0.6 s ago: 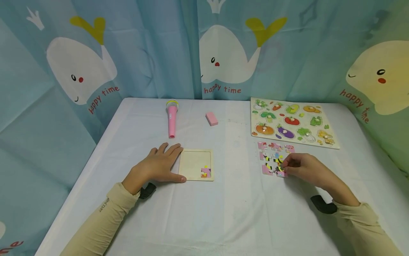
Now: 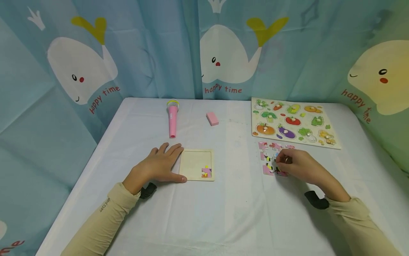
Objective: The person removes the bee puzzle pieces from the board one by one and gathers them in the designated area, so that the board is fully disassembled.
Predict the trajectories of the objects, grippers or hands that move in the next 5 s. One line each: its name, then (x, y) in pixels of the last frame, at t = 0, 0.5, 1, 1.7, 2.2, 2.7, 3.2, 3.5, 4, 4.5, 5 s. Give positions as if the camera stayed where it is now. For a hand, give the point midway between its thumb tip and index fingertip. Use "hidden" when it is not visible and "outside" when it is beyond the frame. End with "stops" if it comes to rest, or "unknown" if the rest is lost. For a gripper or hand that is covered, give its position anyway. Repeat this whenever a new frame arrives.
pink and orange corner puzzle piece: (206, 172) (206, 172) (206, 172) (206, 172) (206, 172) (206, 173) (205, 172) (208, 171) (222, 169) (236, 165) (251, 164)
right hand: (283, 166) (265, 164) (245, 162) (223, 165) (214, 172) (213, 174) (213, 169) (218, 168) (232, 164) (244, 162) (259, 160)

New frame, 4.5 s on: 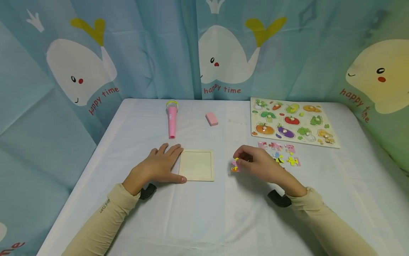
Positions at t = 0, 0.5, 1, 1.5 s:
pink and orange corner puzzle piece: (235, 165) (250, 164) (271, 163) (292, 168)
right hand: (244, 162) (258, 160) (279, 158) (299, 163)

